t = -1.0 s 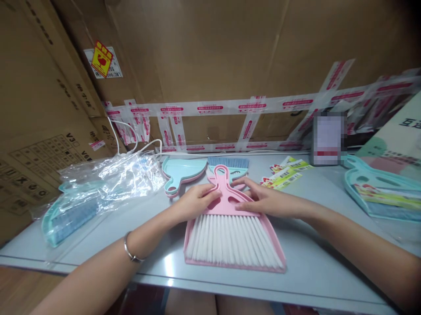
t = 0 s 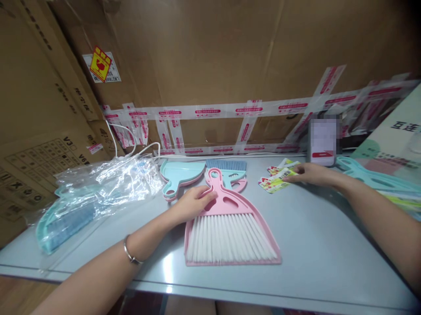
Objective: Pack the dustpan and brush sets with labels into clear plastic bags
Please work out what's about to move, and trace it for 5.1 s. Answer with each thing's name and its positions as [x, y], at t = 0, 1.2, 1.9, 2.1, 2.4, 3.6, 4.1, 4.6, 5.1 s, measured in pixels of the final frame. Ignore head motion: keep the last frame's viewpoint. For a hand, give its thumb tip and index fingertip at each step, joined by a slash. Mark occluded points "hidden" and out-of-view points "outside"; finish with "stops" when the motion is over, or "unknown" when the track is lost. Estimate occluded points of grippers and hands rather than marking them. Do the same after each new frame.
pink dustpan: [231, 225] [223, 217] [231, 193] [233, 196] [235, 190] hidden [283, 258] [251, 223] [247, 212]
pink brush with white bristles: [226, 218] [221, 212] [228, 194] [230, 196] [233, 190] hidden [277, 254] [249, 222] [245, 211]
green and yellow paper label: [278, 181] [226, 217] [228, 198] [229, 198] [231, 201] hidden [281, 258] [249, 228] [245, 223]
clear plastic bag: [128, 181] [128, 181] [128, 181] [128, 181] [126, 175] [250, 202] [240, 190] [230, 191] [232, 196]
left hand: [220, 192]/[209, 202] [222, 216]/[217, 188] [222, 197]/[212, 177] [194, 174]/[191, 172] [155, 173]/[146, 177] [232, 215]/[228, 216] [235, 214]/[236, 214] [229, 212]/[230, 217] [219, 194]/[215, 189]
right hand: [282, 176]/[297, 179] [234, 215]/[234, 194] [239, 194]/[236, 184] [240, 193]/[240, 182] [242, 191]/[243, 179] unknown

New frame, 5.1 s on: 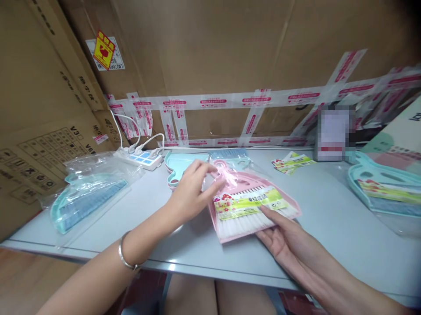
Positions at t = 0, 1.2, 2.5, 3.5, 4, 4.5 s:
pink dustpan: [250, 201] [238, 200] [233, 190] [236, 176] [230, 169] [226, 170]
pink brush with white bristles: [248, 200] [236, 198] [233, 186] [234, 174] [229, 167] [225, 168]
green and yellow paper label: [250, 204] [237, 204] [233, 182] [236, 173] [229, 169] [225, 171]
clear plastic bag: [237, 182] [235, 184] [234, 181] [236, 182] [231, 174] [226, 175]
left hand: [223, 182]/[219, 178] [209, 205]/[208, 195] [217, 206]/[209, 184] [213, 230]/[209, 175] [213, 184]/[214, 184] [204, 180]/[195, 156]
right hand: [258, 204]/[256, 195] [281, 204]/[272, 201] [266, 221]/[243, 180] [263, 197]/[273, 209] [272, 188]/[258, 174] [246, 184]/[251, 169]

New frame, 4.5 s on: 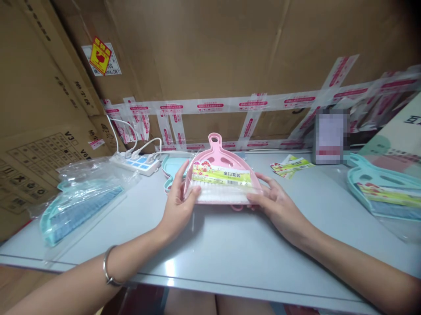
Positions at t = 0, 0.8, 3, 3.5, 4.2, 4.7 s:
pink dustpan: [224, 175] [227, 177] hidden [381, 176] stops
pink brush with white bristles: [222, 172] [225, 175] hidden [381, 174] stops
green and yellow paper label: [222, 176] [225, 175] hidden [384, 182] stops
clear plastic bag: [224, 180] [229, 182] hidden [381, 183] stops
teal dustpan: [174, 167] [174, 167] [181, 168] [157, 151] [222, 205] [225, 216]
left hand: [201, 186]/[191, 161] [208, 192]/[198, 198] [174, 183]/[172, 185] [124, 142]/[101, 121] [216, 171]/[216, 165] [220, 185]/[217, 180]
right hand: [244, 190]/[249, 174] [268, 172]/[255, 169] unknown

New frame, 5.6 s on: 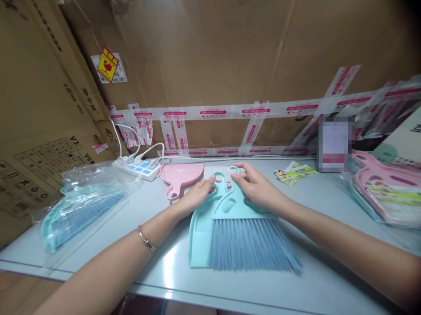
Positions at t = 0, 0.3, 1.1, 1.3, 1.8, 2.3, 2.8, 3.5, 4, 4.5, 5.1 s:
teal dustpan: [205, 229] [231, 235] [220, 232] [231, 235] [236, 235] [234, 237] [234, 233] [234, 235] [234, 234] [222, 220] [224, 213]
teal brush with blue bristles: [245, 223] [232, 225] [239, 236] [236, 229] [232, 225] [230, 224] [227, 223] [229, 226] [229, 225] [220, 208] [223, 208]
green and yellow paper label: [297, 173] [297, 173] [297, 173] [297, 173] [297, 173] [297, 173] [297, 173] [290, 179] [286, 183] [235, 229] [227, 218]
left hand: [217, 175]/[221, 183] [220, 178]/[224, 187] [222, 182]/[226, 185] [222, 182]/[224, 186] [230, 191]/[228, 189] [230, 193]/[227, 190] [227, 192]/[221, 191] [225, 194]/[219, 193] [225, 194]/[220, 193] [224, 190]/[218, 188] [214, 179]/[210, 178]
right hand: [229, 174]/[228, 171] [226, 181]/[225, 172] [232, 184]/[225, 179] [227, 184]/[221, 176] [222, 179]/[225, 167] [226, 197]/[225, 202] [225, 192]/[225, 199] [292, 173]/[295, 177] [288, 170]/[298, 168] [249, 208]/[251, 195] [235, 208]/[245, 200]

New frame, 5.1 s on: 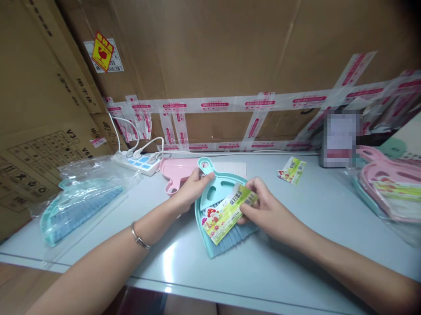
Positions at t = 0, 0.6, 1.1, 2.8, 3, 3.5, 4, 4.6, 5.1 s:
teal dustpan: [225, 208] [226, 199] [224, 193] [239, 183] [240, 182] [258, 195] [245, 213] [243, 215] [241, 214]
teal brush with blue bristles: [224, 203] [226, 196] [224, 188] [240, 181] [241, 180] [258, 193] [245, 208] [242, 209] [238, 208]
green and yellow paper label: [228, 214] [230, 203] [228, 196] [252, 183] [254, 182] [277, 195] [255, 208] [248, 208] [252, 219]
clear plastic bag: [93, 174] [93, 174] [93, 174] [65, 182] [77, 162] [197, 171] [206, 176] [213, 183] [218, 183]
left hand: [215, 174]/[211, 173] [211, 169]/[205, 171] [205, 165]/[203, 167] [102, 177]/[94, 166] [97, 150]/[91, 138] [190, 162]/[193, 164] [200, 170]/[200, 170] [221, 184]/[219, 186] [226, 191]/[226, 195]
right hand: [236, 204]/[247, 195] [246, 197]/[242, 185] [234, 214]/[224, 193] [248, 178]/[247, 170] [251, 176]/[248, 168] [265, 186]/[259, 177] [252, 197]/[247, 190] [246, 198]/[239, 193] [244, 205]/[237, 191]

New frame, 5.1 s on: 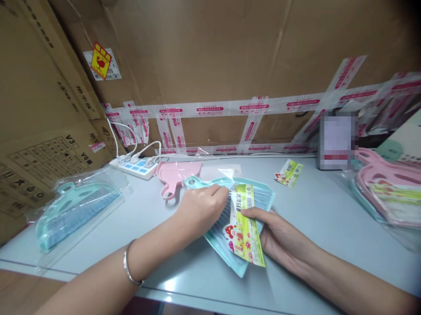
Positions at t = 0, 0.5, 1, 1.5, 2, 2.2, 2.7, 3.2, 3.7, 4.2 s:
teal dustpan: [236, 219] [236, 220] [246, 198] [247, 194] [249, 194] [250, 193] [250, 188] [243, 184] [243, 196] [244, 192]
teal brush with blue bristles: [232, 213] [234, 211] [242, 194] [244, 190] [246, 189] [247, 189] [247, 184] [240, 180] [241, 190] [242, 186]
green and yellow paper label: [244, 225] [245, 229] [250, 209] [251, 205] [252, 203] [253, 202] [253, 200] [241, 190] [237, 199] [236, 188]
clear plastic bag: [210, 188] [214, 187] [222, 177] [229, 179] [232, 180] [233, 180] [239, 175] [236, 171] [242, 179] [245, 179]
left hand: [220, 195]/[220, 200] [228, 205]/[232, 207] [219, 193]/[222, 191] [205, 183]/[204, 195] [208, 184]/[209, 194] [213, 190]/[210, 198] [240, 203]/[229, 190] [225, 191]/[219, 180] [218, 185]/[216, 184] [222, 191]/[221, 185]
right hand: [238, 210]/[232, 195] [238, 202]/[232, 197] [252, 192]/[247, 184] [255, 193]/[253, 183] [255, 192]/[254, 182] [256, 192]/[255, 181] [256, 190]/[255, 179] [278, 169]/[273, 173] [254, 199]/[248, 179] [253, 191]/[250, 182]

